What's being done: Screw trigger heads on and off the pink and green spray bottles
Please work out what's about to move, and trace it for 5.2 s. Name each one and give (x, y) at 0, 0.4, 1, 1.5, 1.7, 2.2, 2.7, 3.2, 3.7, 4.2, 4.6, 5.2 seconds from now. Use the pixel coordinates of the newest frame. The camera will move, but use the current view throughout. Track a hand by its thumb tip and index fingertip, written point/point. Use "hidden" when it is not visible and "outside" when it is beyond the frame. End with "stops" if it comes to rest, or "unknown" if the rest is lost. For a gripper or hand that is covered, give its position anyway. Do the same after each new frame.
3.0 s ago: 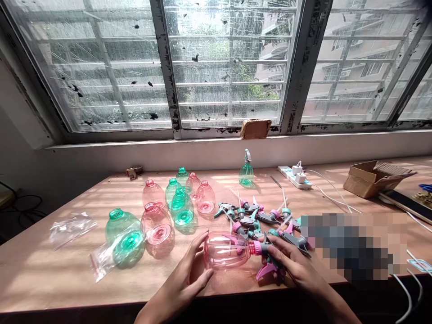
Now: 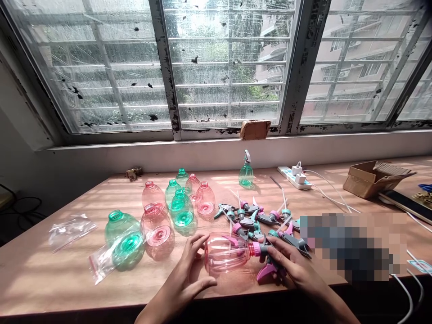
left hand: (211, 273)/(209, 238) (204, 261)/(208, 243) (201, 255)/(207, 238) (208, 264)/(207, 235) (207, 263)/(207, 235) (204, 258)/(205, 232) (206, 261)/(204, 231) (208, 265)/(203, 231) (210, 268)/(209, 237) (209, 269)/(207, 238) (204, 256)/(210, 252) (208, 266)/(207, 235)

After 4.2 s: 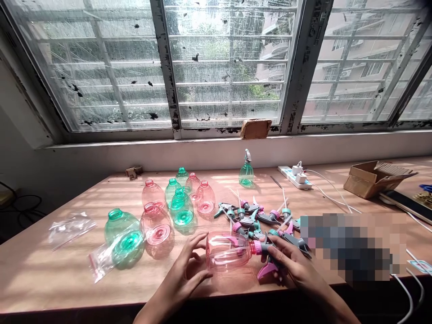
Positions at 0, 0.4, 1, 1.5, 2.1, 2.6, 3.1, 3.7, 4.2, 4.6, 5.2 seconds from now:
left hand: (209, 268)/(206, 237) (203, 255)/(209, 252) (207, 265)/(207, 235) (208, 268)/(208, 237) (210, 268)/(208, 234) (209, 271)/(209, 236) (212, 277)/(210, 238) (213, 278)/(211, 238) (213, 275)/(210, 235) (214, 287)/(210, 238) (213, 283)/(210, 239)
right hand: (267, 246)/(259, 244) (267, 248)/(258, 243) (268, 246)/(260, 244) (268, 245)/(260, 247) (265, 254)/(258, 249) (265, 253)/(261, 253) (265, 252)/(260, 254) (266, 252)/(259, 251) (265, 253)/(260, 256) (265, 253)/(258, 252) (265, 253)/(256, 247)

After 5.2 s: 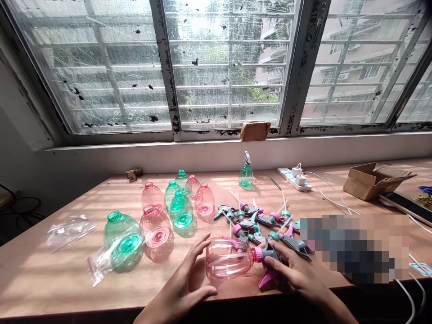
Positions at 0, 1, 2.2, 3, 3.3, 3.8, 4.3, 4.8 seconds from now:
pink translucent bottle: (229, 258) (229, 260) (229, 258) (229, 264) (229, 263) (230, 265) (231, 263) (231, 267)
right hand: (265, 255)/(256, 250) (265, 257)/(257, 251) (266, 257)/(258, 255) (267, 251)/(258, 260) (267, 253)/(258, 262) (267, 254)/(261, 265) stops

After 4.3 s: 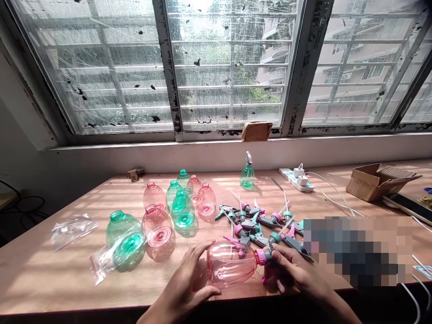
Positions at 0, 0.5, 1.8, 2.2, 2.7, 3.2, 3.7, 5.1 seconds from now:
pink translucent bottle: (232, 264) (232, 268) (235, 263) (264, 187) (264, 180) (259, 177) (265, 178) (265, 178)
gray and pink trigger head: (270, 263) (270, 264) (276, 245) (296, 177) (276, 164) (265, 161) hidden (266, 159)
pink translucent bottle: (206, 201) (206, 201) (206, 201) (206, 201) (206, 201) (206, 201) (206, 201) (213, 252)
left hand: (216, 292)/(212, 245) (215, 288)/(211, 244) (216, 291)/(215, 244) (216, 283)/(222, 259) (216, 283)/(223, 269) (216, 288)/(222, 272) (216, 285)/(223, 269) (212, 272)/(204, 235)
right hand: (269, 253)/(267, 267) (272, 254)/(264, 267) (281, 248)/(275, 248) (298, 177)/(294, 182) (274, 165)/(278, 164) (263, 163)/(268, 160) (251, 164)/(254, 153) (236, 261)/(238, 229)

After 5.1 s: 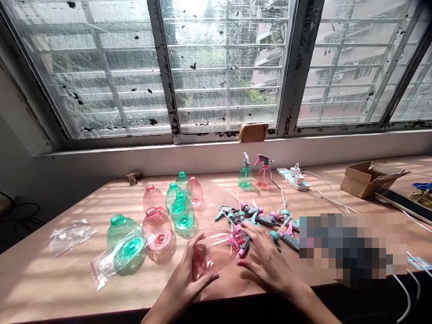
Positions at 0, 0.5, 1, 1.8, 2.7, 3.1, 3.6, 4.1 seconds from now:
pink translucent bottle: (215, 253) (214, 249) (196, 237) (223, 266) (219, 251) stops
gray and pink trigger head: (242, 240) (252, 235) (256, 239) (262, 247) (261, 240) stops
left hand: (214, 272)/(205, 236) (212, 269)/(200, 235) (184, 238)/(182, 232) (215, 285)/(207, 245) (210, 269)/(202, 236) (209, 265)/(203, 236) (212, 273)/(201, 232) (206, 263)/(204, 235)
right hand: (237, 260)/(238, 229) (247, 247)/(246, 225) unknown

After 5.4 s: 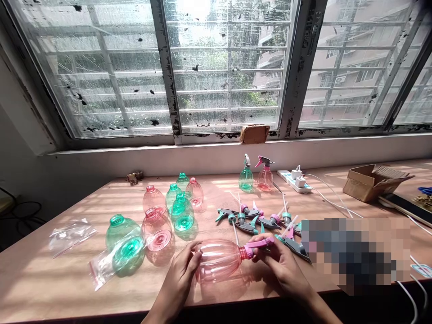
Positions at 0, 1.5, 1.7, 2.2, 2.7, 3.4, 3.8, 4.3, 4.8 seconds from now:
pink translucent bottle: (219, 260) (222, 254) (223, 254) (222, 251) (224, 251) (226, 252) stops
left hand: (199, 251)/(205, 242) (206, 270)/(199, 234) (199, 257)/(199, 235) (203, 262)/(199, 234) (201, 259)/(204, 236) (203, 264)/(207, 242) (204, 259)/(205, 238) (208, 270)/(203, 235) (209, 272)/(202, 235)
right hand: (256, 248)/(255, 245) (256, 242)/(254, 243) (256, 242)/(254, 243) (256, 241)/(254, 242) (258, 240)/(256, 240) stops

